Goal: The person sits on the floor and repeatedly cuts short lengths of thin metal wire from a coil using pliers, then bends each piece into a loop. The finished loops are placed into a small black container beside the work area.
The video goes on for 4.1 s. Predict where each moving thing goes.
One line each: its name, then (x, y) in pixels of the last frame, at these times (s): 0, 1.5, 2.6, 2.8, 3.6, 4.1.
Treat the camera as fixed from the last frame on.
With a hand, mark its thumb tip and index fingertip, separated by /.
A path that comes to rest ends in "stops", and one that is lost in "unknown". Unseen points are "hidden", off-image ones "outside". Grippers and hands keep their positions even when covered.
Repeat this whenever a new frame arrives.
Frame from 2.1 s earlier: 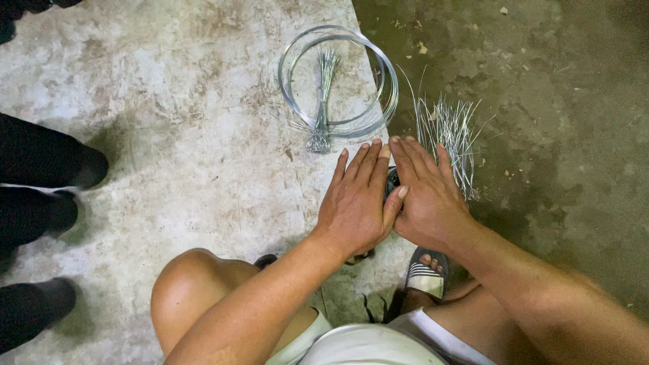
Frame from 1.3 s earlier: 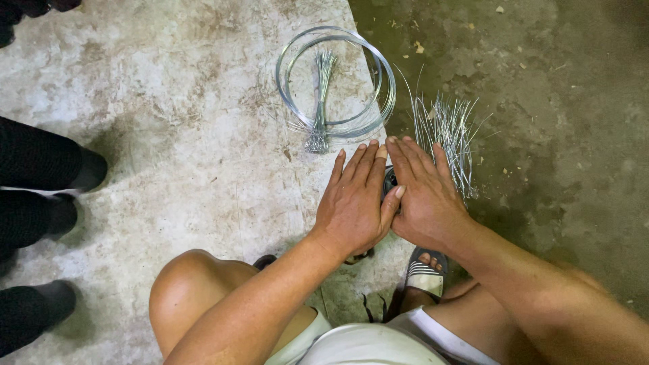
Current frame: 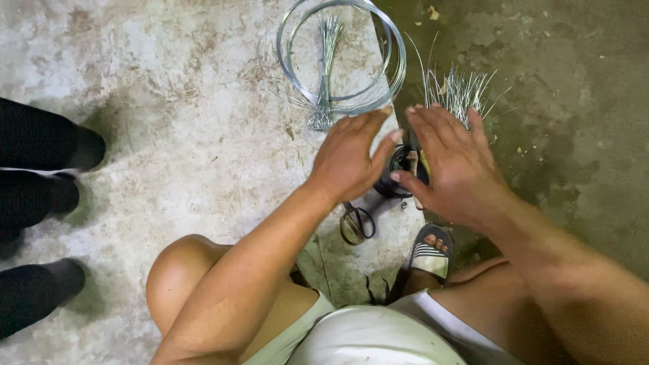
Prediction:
thin silver wire strand: hidden (274, 69) (416, 153) (368, 160) (412, 78) (378, 145)
left hand: (393, 138)/(382, 114) (284, 75)/(278, 65) (397, 151)/(355, 115) (312, 100)/(294, 80) (331, 95)/(345, 87) (343, 94)/(351, 84)
right hand: (401, 178)/(415, 111) (433, 209)/(435, 164) (447, 122)/(428, 121) (458, 122)/(440, 118) (460, 137)/(453, 111) (425, 165)/(409, 138)

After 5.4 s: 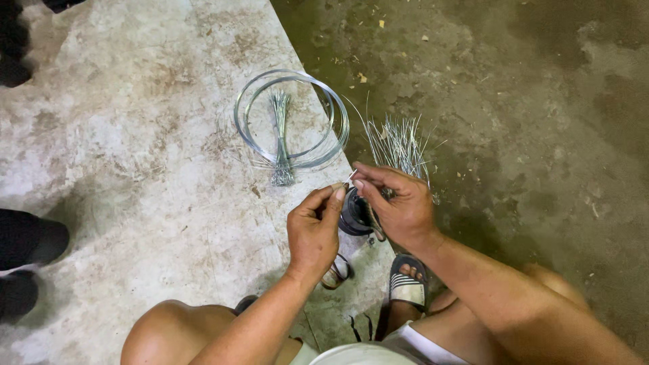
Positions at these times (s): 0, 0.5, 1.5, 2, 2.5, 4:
thin silver wire strand: (347, 182) (319, 226) (315, 223) (312, 223) (339, 223) (338, 204)
left hand: (342, 195)/(344, 188) (308, 175)/(318, 170) (249, 177)/(260, 167) (189, 190)/(204, 197) (175, 190)/(194, 198) (352, 213)/(354, 210)
right hand: (362, 183)/(358, 163) (333, 241)/(328, 216) (359, 235)/(358, 229) (385, 233)/(390, 225) (390, 233)/(393, 226) (369, 218)/(360, 217)

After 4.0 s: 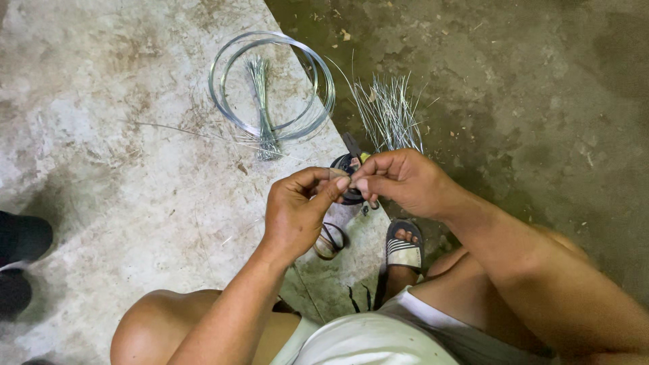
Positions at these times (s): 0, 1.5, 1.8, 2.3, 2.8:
thin silver wire strand: (330, 174) (347, 192) (332, 186) (339, 222) (303, 172)
left hand: (344, 184)/(346, 180) (351, 197)/(353, 209) (348, 199)/(347, 199) (355, 200)/(350, 216) (353, 203)/(352, 195)
right hand: (363, 187)/(354, 186) (361, 208)/(365, 196) (371, 195)/(362, 201) (369, 210)/(369, 205) (374, 192)/(370, 198)

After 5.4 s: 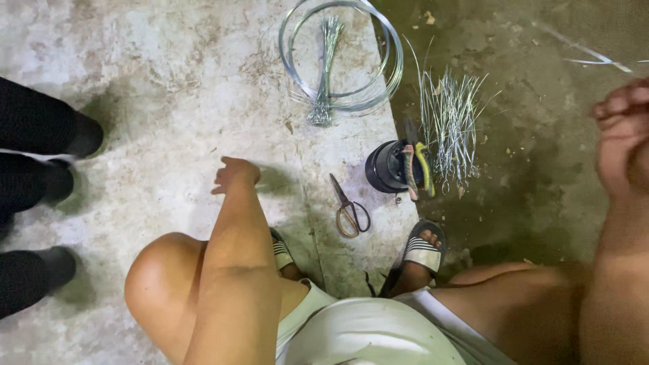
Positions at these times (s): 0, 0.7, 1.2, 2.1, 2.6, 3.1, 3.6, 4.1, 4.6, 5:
thin silver wire strand: (603, 59) (431, 103) (432, 108) (431, 124) (404, 119) (383, 111) (373, 125) (340, 127) stops
thin silver wire strand: hidden (391, 74) (430, 126) (426, 129) (401, 112) (377, 107) (373, 127) (340, 129) stops
left hand: (248, 170)/(222, 160) (376, 90)/(380, 74) (413, 149)/(423, 130) (416, 150)/(419, 142) (394, 132)/(409, 136) (393, 127)/(403, 126) (345, 83)/(360, 74) (249, 42)/(266, 20) (224, 35)/(243, 8) (227, 34)/(246, 8)
right hand: outside/(639, 108) (492, 98)/(478, 100) (486, 101)/(474, 102) (471, 111)/(467, 106) (414, 161)/(419, 148) (402, 165)/(405, 154) (400, 163)/(402, 165) (403, 172)/(403, 178) (413, 170)/(410, 174) (411, 176)/(406, 159)

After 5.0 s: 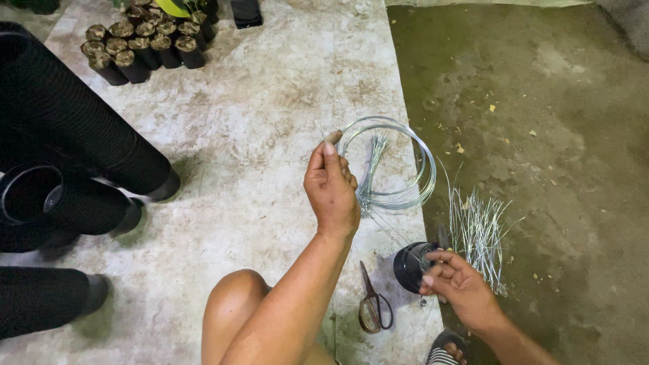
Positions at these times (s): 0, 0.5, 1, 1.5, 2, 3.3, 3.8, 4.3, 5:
thin silver wire strand: (383, 225) (383, 226) (383, 229) (375, 230) (371, 221) (425, 243) (418, 270) (422, 275) (426, 258)
thin silver wire strand: (383, 227) (383, 228) (383, 230) (375, 232) (370, 223) (429, 246) (424, 273) (428, 278) (432, 259)
left hand: (330, 147)/(343, 136) (324, 144)/(337, 134) (323, 145)/(335, 133) (316, 148)/(327, 136) (308, 144)/(318, 132) (438, 250)/(444, 232) (417, 282)/(434, 271) (439, 282)/(442, 275) (436, 265)/(435, 263)
right hand: (432, 279)/(429, 264) (435, 284)/(427, 282) (433, 288)/(425, 287) (430, 290)/(425, 288) (428, 272)/(412, 268) (437, 263)/(436, 266) (441, 288)/(440, 292) (448, 288)/(446, 296) (469, 284)/(454, 257)

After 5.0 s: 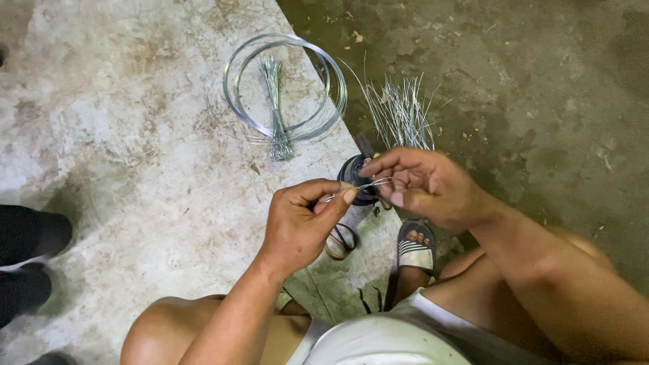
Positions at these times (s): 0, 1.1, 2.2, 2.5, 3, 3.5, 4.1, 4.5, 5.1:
thin silver wire strand: (340, 194) (331, 180) (348, 208) (335, 188) (345, 204) (338, 197) (344, 199) (340, 196) (344, 201)
thin silver wire strand: (347, 191) (339, 175) (356, 206) (342, 185) (353, 203) (346, 195) (352, 197) (348, 195) (352, 200)
left hand: (352, 196)/(352, 192) (341, 182)/(344, 181) (360, 212)/(359, 207) (339, 191)/(339, 187) (353, 211)/(353, 206) (346, 201)/(347, 199) (349, 209)/(351, 199) (343, 201)/(343, 196) (349, 212)/(349, 205)
right hand: (392, 200)/(369, 177) (376, 174)/(377, 167) (362, 191)/(355, 195) (361, 209)/(354, 209) (370, 203)/(369, 198) (362, 203)/(355, 204) (375, 195)/(370, 192) (358, 200)/(351, 204) (369, 197)/(365, 191)

